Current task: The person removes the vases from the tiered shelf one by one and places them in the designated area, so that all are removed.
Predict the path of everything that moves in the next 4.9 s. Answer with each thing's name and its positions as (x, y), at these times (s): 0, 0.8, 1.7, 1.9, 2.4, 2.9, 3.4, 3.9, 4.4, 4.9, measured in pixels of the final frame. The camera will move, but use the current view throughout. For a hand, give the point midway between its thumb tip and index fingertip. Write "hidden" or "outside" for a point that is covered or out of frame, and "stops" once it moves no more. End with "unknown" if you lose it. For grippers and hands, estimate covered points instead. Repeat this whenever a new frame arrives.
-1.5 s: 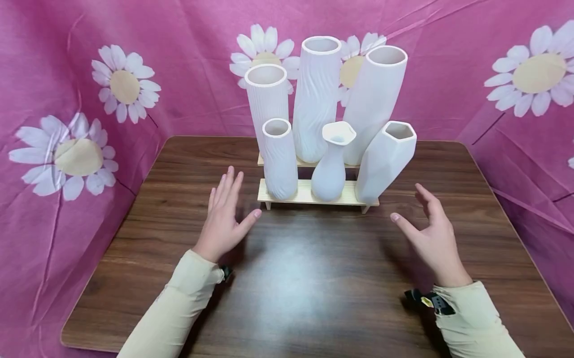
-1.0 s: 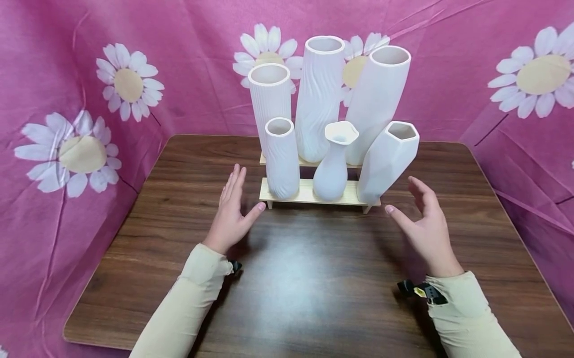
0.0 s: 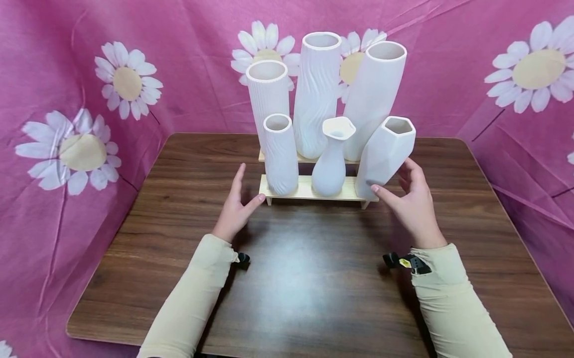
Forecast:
white faceted vase: (385, 157) (385, 157) (385, 158) (386, 157) (386, 157) (386, 157) (394, 155) (403, 153) (416, 153) (421, 153)
left hand: (260, 179) (270, 184) (276, 186) stops
right hand: (398, 170) (387, 164) (387, 165) (387, 165) (388, 165) (388, 165) (397, 162) (405, 161) (416, 162) (421, 162)

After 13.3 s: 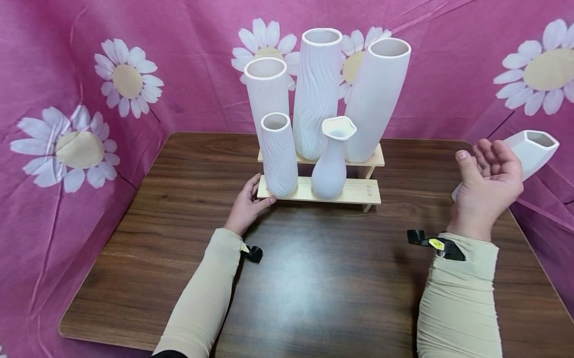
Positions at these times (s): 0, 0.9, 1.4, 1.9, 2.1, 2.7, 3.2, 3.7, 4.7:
right hand: (490, 146) (437, 149) (408, 153) (366, 171) (357, 176) (345, 180) (339, 179) stops

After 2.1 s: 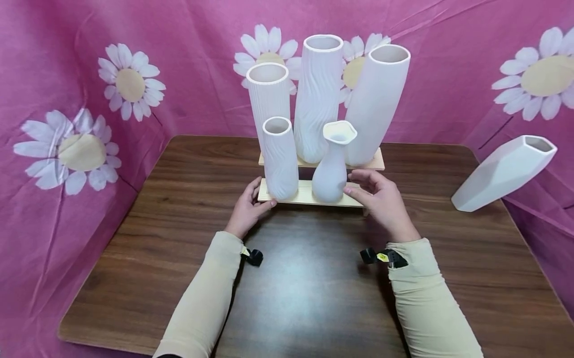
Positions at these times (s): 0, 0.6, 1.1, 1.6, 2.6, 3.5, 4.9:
white bulbous vase with flared neck: (332, 165) (332, 165) (332, 164) (332, 164) (333, 166) (334, 166) (363, 169)
right hand: (357, 180) (345, 183) (339, 182) (339, 182) (340, 184) (340, 184) (366, 187)

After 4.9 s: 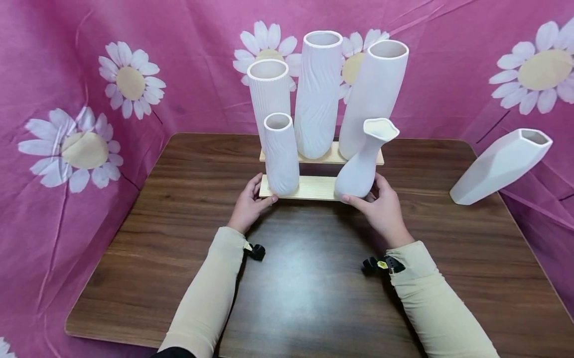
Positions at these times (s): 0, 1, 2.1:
white bulbous vase with flared neck: (362, 164) (390, 168) (429, 181)
right hand: (365, 182) (389, 186) (424, 198)

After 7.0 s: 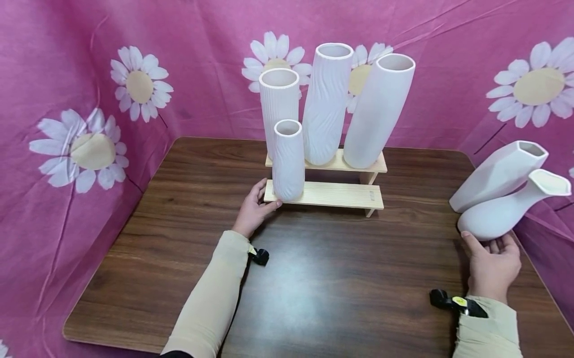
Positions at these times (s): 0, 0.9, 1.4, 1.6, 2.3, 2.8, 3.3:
right hand: (495, 233) (470, 236) (450, 224) (443, 221) (419, 212) (402, 208) (383, 201)

